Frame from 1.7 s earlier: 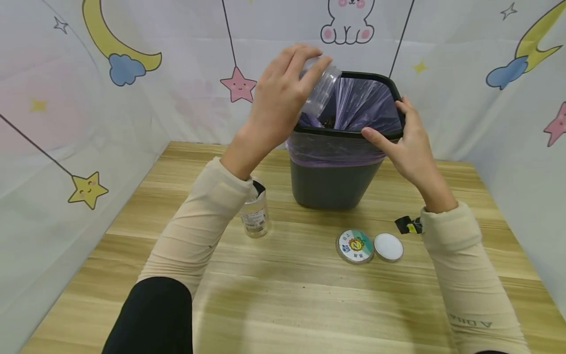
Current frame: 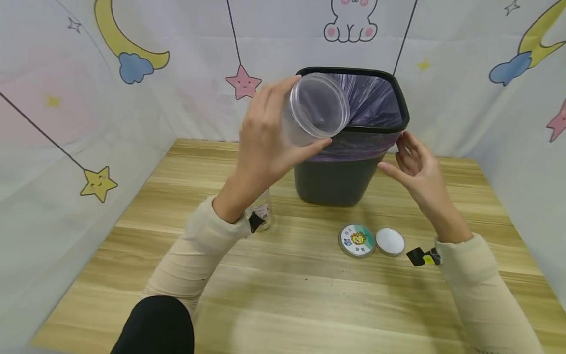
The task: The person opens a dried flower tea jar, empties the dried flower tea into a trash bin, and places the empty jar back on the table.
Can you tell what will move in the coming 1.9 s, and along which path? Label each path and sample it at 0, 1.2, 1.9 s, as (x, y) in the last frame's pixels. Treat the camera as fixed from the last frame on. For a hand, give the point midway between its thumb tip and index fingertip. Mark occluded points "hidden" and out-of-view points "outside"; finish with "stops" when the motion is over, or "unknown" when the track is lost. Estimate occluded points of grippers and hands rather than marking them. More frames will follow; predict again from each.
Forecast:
clear plastic tea jar: (312, 110) (313, 203) hidden
left hand: (311, 112) (310, 203) unknown
right hand: (386, 148) (385, 183) unknown

